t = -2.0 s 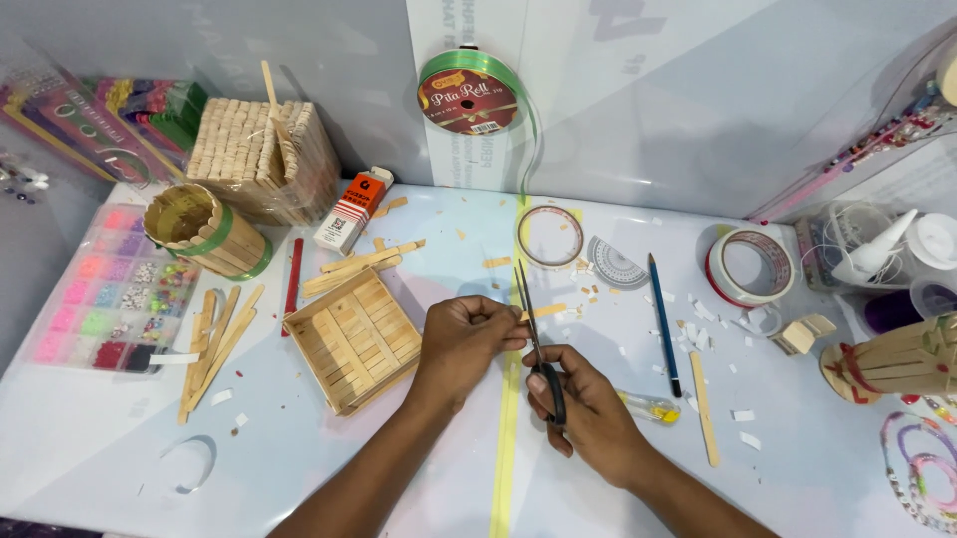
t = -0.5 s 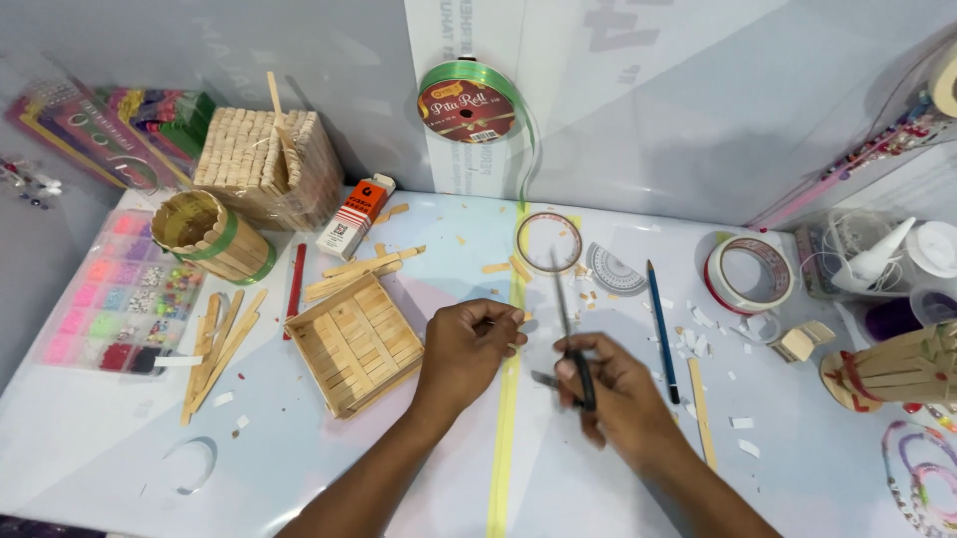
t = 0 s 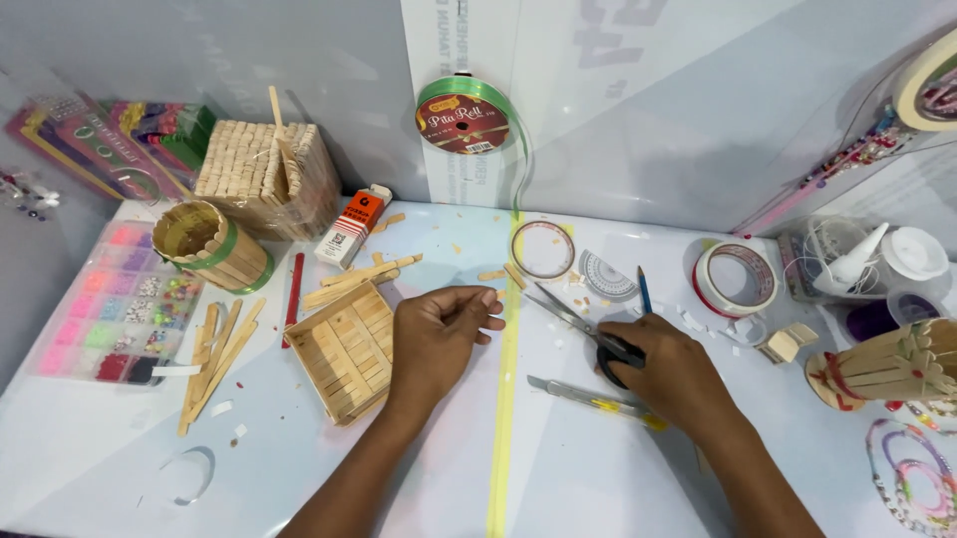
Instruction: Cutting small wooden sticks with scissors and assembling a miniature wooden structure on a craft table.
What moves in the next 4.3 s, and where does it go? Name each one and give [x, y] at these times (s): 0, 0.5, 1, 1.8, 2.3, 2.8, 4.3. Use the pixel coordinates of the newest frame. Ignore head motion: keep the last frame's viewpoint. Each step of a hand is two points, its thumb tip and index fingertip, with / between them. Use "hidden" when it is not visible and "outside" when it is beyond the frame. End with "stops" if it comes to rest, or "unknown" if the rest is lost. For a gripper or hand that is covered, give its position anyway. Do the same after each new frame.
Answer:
small flat wooden stick piece: [514, 276] [514, 276] [511, 274] [513, 268] [535, 299] [551, 336] [552, 334]
left hand: [488, 297]/[498, 299] [468, 280]/[478, 282] [458, 276]/[468, 279] [474, 291]/[484, 295] [497, 300]/[502, 296] [501, 340]/[508, 337] [534, 340]/[544, 335]
right hand: [618, 364]/[601, 328] [574, 311]/[560, 293] [524, 282]/[511, 263] [521, 280]/[509, 264] [550, 299]/[549, 286] [567, 335]/[567, 324] [566, 334]/[567, 323]

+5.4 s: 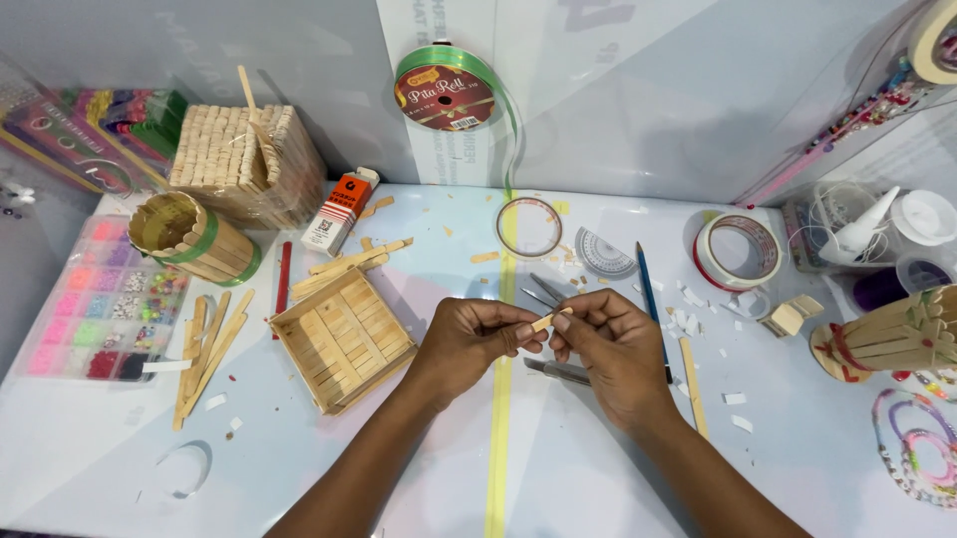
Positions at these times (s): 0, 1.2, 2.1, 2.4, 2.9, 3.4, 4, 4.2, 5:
black-handled scissors: [555, 300] [555, 300] [555, 300] [555, 300] [555, 300] [555, 300] [555, 300] [571, 328] [554, 328]
short wooden stick stub: hidden [533, 337] [532, 344] hidden hidden hidden hidden hidden [490, 328]
small flat wooden stick piece: [543, 323] [549, 328] [545, 342] [551, 327] [550, 336] [550, 327] [527, 306] [514, 294] [503, 285]
left hand: [532, 329]/[539, 322] [524, 335]/[534, 335] [530, 335]/[537, 354] [534, 327]/[530, 341] [535, 329]/[538, 347] [525, 325]/[529, 313] [506, 313]/[514, 313] [497, 303]/[502, 302] [483, 293]/[495, 293]
right hand: [559, 320]/[561, 309] [550, 335]/[556, 321] [549, 345]/[557, 336] [556, 347]/[554, 309] [563, 339]/[554, 340] [567, 325]/[560, 330] [589, 325]/[590, 315] [600, 353]/[594, 339] [597, 353]/[598, 315]

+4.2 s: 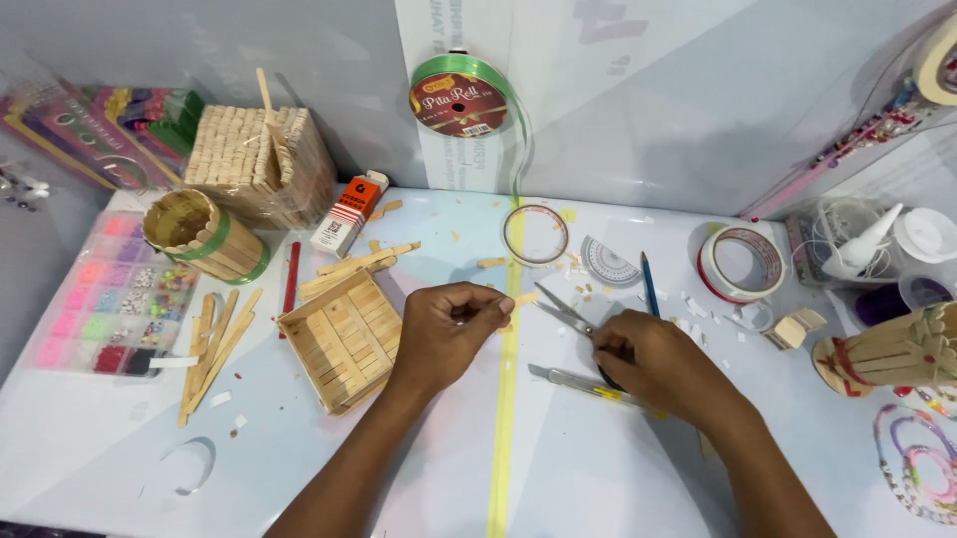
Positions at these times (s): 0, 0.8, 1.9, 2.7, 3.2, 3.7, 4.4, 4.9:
black-handled scissors: [589, 330] [574, 328] [532, 351] [536, 346] [536, 345] [537, 354] [538, 367] [540, 372]
small flat wooden stick piece: [523, 299] [513, 290] [536, 306] [537, 306] [537, 307] [531, 324] [530, 340] hidden
left hand: [506, 307]/[512, 306] [493, 297]/[504, 297] [520, 310]/[526, 311] [519, 309]/[526, 310] [519, 310]/[527, 311] [517, 324]/[524, 332] [518, 337]/[512, 348] [512, 330]/[511, 341]
right hand: [607, 360]/[600, 346] [604, 359]/[604, 322] [543, 384]/[533, 370] [543, 382]/[531, 363] [543, 382]/[531, 362] [524, 383]/[522, 388] [518, 387]/[527, 405] [520, 401]/[522, 402]

